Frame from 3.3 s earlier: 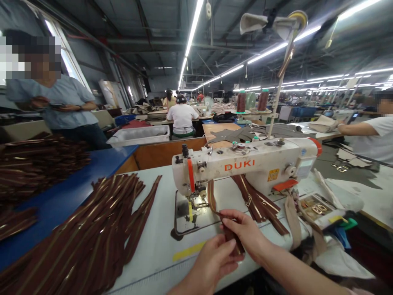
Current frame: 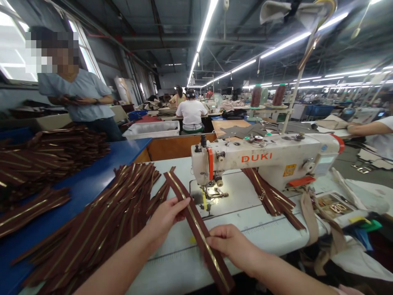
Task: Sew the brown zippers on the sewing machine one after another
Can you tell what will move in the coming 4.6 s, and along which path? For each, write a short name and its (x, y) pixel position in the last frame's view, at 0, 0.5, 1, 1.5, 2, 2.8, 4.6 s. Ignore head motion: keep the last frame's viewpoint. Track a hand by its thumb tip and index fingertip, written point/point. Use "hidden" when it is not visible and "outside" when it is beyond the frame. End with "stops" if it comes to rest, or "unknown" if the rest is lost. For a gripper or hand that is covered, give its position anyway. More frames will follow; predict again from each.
brown zipper with gold teeth: (198, 226) (203, 210) (204, 209) (205, 211) (205, 210) (205, 211) (209, 209)
left hand: (193, 199)/(192, 204) (197, 194)/(200, 186) (204, 207)/(207, 197) (204, 208)/(208, 202) (202, 205)/(208, 200) (203, 204)/(208, 199) (208, 207)/(212, 202)
right hand: (203, 242)/(209, 254) (206, 216)/(211, 219) (210, 209)/(208, 211) stops

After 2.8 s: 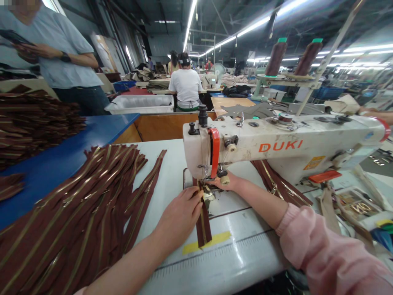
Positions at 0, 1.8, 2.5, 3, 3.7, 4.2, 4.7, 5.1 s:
left hand: (200, 202)/(205, 194) (206, 206)/(210, 197) (205, 206)/(210, 196) (204, 203)/(209, 195) (204, 204)/(210, 198) (204, 204)/(209, 196) (208, 222)/(210, 208) (208, 245)/(217, 235)

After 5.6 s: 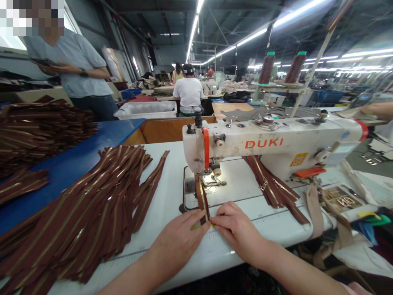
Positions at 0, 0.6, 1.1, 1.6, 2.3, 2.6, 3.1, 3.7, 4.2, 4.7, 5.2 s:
brown zipper with gold teeth: (202, 199) (202, 198) (202, 198) (202, 198) (201, 196) (200, 194) (200, 183) (200, 181) (199, 178) (198, 179) (188, 201)
left hand: (201, 230)/(211, 224) (202, 228)/(213, 222) (201, 231)/(212, 224) (202, 231)/(213, 224) (202, 229)/(212, 220) (201, 221)/(209, 215) (202, 207)/(207, 202) (199, 197)/(204, 191) (198, 191)/(204, 188) (198, 188)/(203, 186) (183, 206)/(194, 203)
right hand: (215, 225)/(207, 227) (216, 232)/(211, 230) (211, 201)/(208, 203) (206, 202)/(205, 203) (205, 202)/(206, 202) (204, 196)/(206, 198) (205, 194)/(206, 196) (206, 192)/(206, 194) (207, 193)/(208, 196) (208, 191)/(210, 197) (208, 192)/(205, 196)

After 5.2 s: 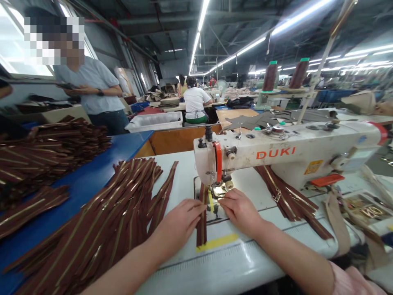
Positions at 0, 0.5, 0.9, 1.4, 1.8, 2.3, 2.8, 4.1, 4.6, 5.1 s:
brown zipper with gold teeth: (202, 215) (202, 219) (182, 246) (178, 238) (176, 238) (173, 241) (173, 242) (201, 266) (199, 264) (209, 252)
left hand: (198, 219)/(208, 217) (215, 234)/(219, 234) (157, 269)/(180, 233) (205, 220)/(211, 222) (207, 217)/(211, 219) (207, 217)/(211, 221) (203, 222)/(213, 218) (209, 222)/(217, 227) (206, 227)/(217, 221) (212, 237)/(214, 228)
right hand: (221, 204)/(218, 208) (229, 235)/(226, 236) (202, 218)/(210, 222) (209, 207)/(210, 211) (219, 212)/(216, 215) (218, 209)/(216, 214) (219, 208)/(217, 212) (215, 206)/(216, 209) (217, 205)/(215, 211) (215, 209)/(215, 217)

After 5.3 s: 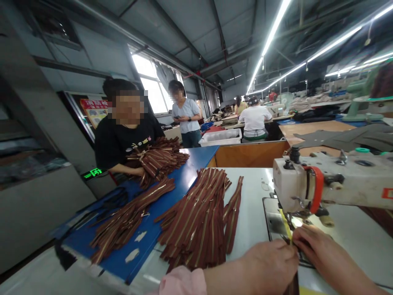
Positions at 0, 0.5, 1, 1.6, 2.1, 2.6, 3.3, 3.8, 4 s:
brown zipper with gold teeth: (293, 285) (296, 283) (299, 280) outside outside outside outside stops
left hand: (298, 274)/(296, 261) (298, 272)/(294, 260) (300, 271)/(295, 263) (292, 257)/(303, 253) (293, 246)/(303, 244) (295, 248)/(302, 243) (298, 236)/(303, 235) (298, 236)/(303, 233) (299, 237)/(305, 236)
right hand: (295, 239)/(295, 247) (294, 237)/(295, 247) (296, 236)/(295, 244) (307, 240)/(303, 242) (308, 255)/(308, 261) (307, 256)/(306, 259) (305, 242)/(305, 246) stops

